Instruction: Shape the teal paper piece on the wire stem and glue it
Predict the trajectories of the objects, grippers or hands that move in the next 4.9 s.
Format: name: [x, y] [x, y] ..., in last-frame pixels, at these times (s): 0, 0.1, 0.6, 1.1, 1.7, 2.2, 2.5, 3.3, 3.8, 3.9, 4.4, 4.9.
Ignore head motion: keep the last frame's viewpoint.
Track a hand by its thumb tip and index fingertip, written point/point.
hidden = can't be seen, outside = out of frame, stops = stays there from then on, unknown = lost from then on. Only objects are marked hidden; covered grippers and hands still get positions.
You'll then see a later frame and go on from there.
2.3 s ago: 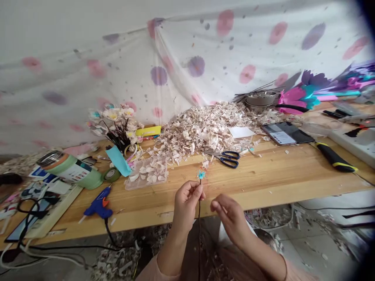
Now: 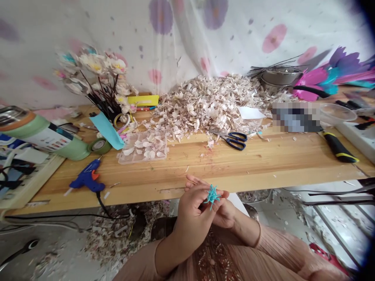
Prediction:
wire stem with teal paper tuft: [212, 196] [210, 196] [216, 205] [199, 185] [212, 197] [189, 178] [177, 176] [212, 194] [167, 178] [167, 181] [197, 203] [203, 214]
left hand: [222, 197]/[227, 195] [221, 196]/[223, 195] [207, 196]/[216, 198] [216, 194]/[217, 190] [224, 199]/[225, 202] [204, 184]/[205, 188] [192, 179]/[195, 181] [229, 201]/[231, 205] [188, 181]/[187, 183] [189, 184]/[188, 185] [212, 198]/[212, 196] [212, 197]/[216, 200]
right hand: [211, 192]/[189, 179] [219, 193]/[189, 178] [220, 195]/[199, 169] [241, 202]/[197, 179] [233, 209]/[195, 179] [237, 207]/[197, 178] [255, 183]/[199, 175] [239, 211]/[197, 176] [248, 168]/[203, 171] [248, 164]/[207, 169] [255, 162]/[212, 158] [250, 163]/[210, 161]

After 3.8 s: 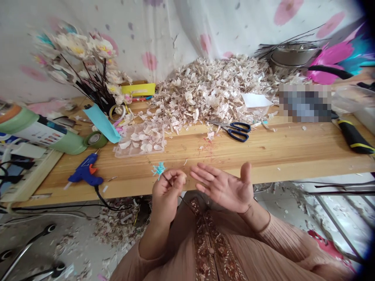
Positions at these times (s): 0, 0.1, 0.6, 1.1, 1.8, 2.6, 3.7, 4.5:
wire stem with teal paper tuft: [162, 173] [162, 176] [194, 198] [201, 210] [192, 204] [203, 196] [148, 190] [33, 198]
left hand: [184, 176]/[184, 178] [186, 179]/[185, 180] [210, 193]/[210, 191] [210, 192]/[215, 195] [208, 190]/[210, 191] [208, 187]/[212, 186] [166, 198]/[173, 182] [48, 209]/[55, 203]
right hand: [250, 162]/[201, 166] [251, 158]/[205, 163] [258, 155]/[211, 151] [253, 157]/[208, 155] [250, 156]/[210, 154] [261, 172]/[210, 155] [194, 166]/[199, 178] [70, 182]/[89, 169]

